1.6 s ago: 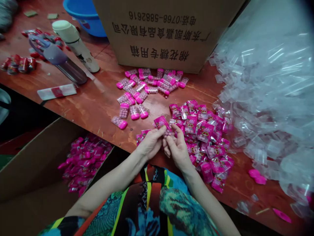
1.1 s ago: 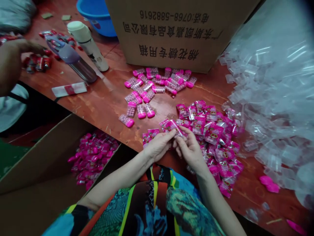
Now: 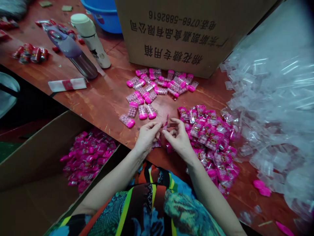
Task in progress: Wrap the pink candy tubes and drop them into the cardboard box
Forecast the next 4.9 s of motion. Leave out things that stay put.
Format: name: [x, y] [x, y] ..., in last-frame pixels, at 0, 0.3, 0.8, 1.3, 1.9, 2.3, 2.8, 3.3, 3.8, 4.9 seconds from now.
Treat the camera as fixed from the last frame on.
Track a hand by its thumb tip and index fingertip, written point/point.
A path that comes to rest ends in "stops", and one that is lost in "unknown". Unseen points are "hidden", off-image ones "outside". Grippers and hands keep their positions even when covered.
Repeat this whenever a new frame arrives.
pink-capped candy tube: [151, 111] [151, 111] [151, 111] [151, 111] [151, 111] [151, 111] [151, 111] [161, 116] [166, 127] [168, 129]
pink printed wrapper sleeve: [165, 123] [164, 124] [154, 121] [161, 123] [163, 126] [163, 125] [144, 123] [144, 116] [154, 117] [161, 120]
left hand: [164, 122]/[163, 127] [164, 121]/[162, 127] [154, 119]/[152, 124] [159, 125]/[159, 127] [167, 128]/[165, 125] [169, 127]/[161, 136] [145, 124]/[142, 129] [143, 117]/[142, 120] [156, 118]/[153, 122] [170, 127]/[166, 133]
right hand: [165, 129]/[169, 121] [170, 127]/[167, 124] [159, 124]/[158, 122] [168, 123]/[166, 124] [168, 129]/[167, 129] [168, 124]/[167, 130] [159, 115]/[152, 110] [161, 118]/[160, 120] [167, 129]/[166, 129] [167, 135]/[170, 123]

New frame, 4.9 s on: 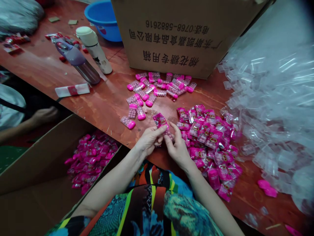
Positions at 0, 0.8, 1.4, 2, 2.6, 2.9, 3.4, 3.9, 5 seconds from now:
pink printed wrapper sleeve: [160, 121] [161, 121] [161, 122] [163, 123] [166, 125] [171, 128] stops
left hand: [168, 127]/[165, 133] [168, 124]/[166, 133] [167, 125]/[166, 134] [171, 128]/[170, 135] [172, 130]/[169, 140] [179, 132]/[177, 142] [153, 142]/[155, 138] [154, 144]/[154, 135] [155, 136]/[154, 143]

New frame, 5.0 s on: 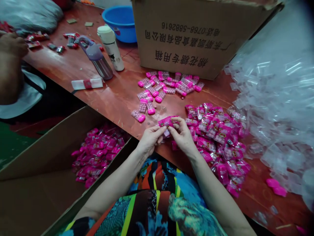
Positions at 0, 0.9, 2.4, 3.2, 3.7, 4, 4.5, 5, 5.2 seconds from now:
pink-capped candy tube: [138, 116] [137, 124] [177, 124] [173, 118] [174, 118] hidden hidden hidden hidden
pink-capped candy tube: [151, 108] [151, 108] [151, 108] [151, 108] [151, 108] [151, 108] [151, 108] [148, 111] [157, 109]
pink printed wrapper sleeve: [166, 123] [120, 120] [171, 116] [173, 118] [174, 118] hidden hidden hidden hidden
pink printed wrapper sleeve: hidden hidden hidden [163, 129] [161, 126] [164, 121] [144, 115] [137, 113] [141, 113]
left hand: [167, 126]/[165, 134] [126, 120]/[126, 123] [179, 121]/[176, 131] [154, 122]/[156, 128] [165, 128]/[163, 129] [167, 121]/[166, 128] [146, 112]/[143, 121] [137, 110]/[136, 115] [140, 109]/[139, 113]
right hand: [168, 127]/[171, 120] [140, 121]/[136, 119] [178, 128]/[179, 118] [173, 129]/[172, 119] [167, 133]/[163, 127] [169, 123]/[168, 118] [158, 111]/[151, 108] [153, 113]/[151, 109] [156, 114]/[156, 108]

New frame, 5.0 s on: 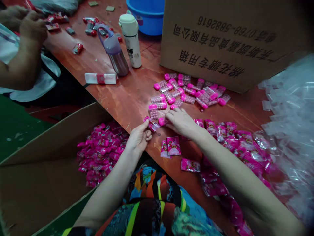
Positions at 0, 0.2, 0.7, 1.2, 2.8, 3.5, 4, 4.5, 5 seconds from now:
pink-capped candy tube: [161, 119] [173, 120] [185, 136] [195, 144] [196, 144] [194, 146] [192, 141] [200, 142] hidden
pink printed wrapper sleeve: [151, 124] [155, 124] [173, 127] [192, 133] [193, 134] [189, 133] [194, 140] [202, 143] hidden
left hand: [151, 119]/[148, 124] [154, 118]/[152, 122] [175, 121]/[173, 128] [199, 137]/[192, 145] [199, 143]/[195, 149] [197, 139]/[192, 145] [201, 146]/[195, 155] [192, 139]/[189, 146] [172, 139]/[170, 143]
right hand: [167, 123]/[165, 118] [171, 127]/[172, 119] [178, 141]/[185, 133] [190, 150]/[198, 134] [195, 151]/[199, 136] [190, 152]/[195, 137] [194, 152]/[195, 136] [203, 152]/[209, 135] [174, 149]/[174, 140]

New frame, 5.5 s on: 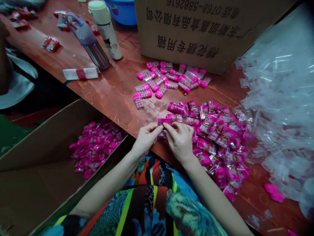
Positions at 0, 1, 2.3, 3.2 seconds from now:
pink-capped candy tube: [161, 92] [161, 92] [168, 106] [188, 123]
pink printed wrapper sleeve: [164, 123] [153, 108] [156, 101] [175, 114]
left hand: [165, 126]/[165, 130] [155, 107]/[153, 117] [157, 101]/[155, 104] [174, 118]/[172, 120]
right hand: [167, 130]/[164, 123] [159, 111]/[159, 103] [169, 109]/[171, 108] [190, 128]/[188, 125]

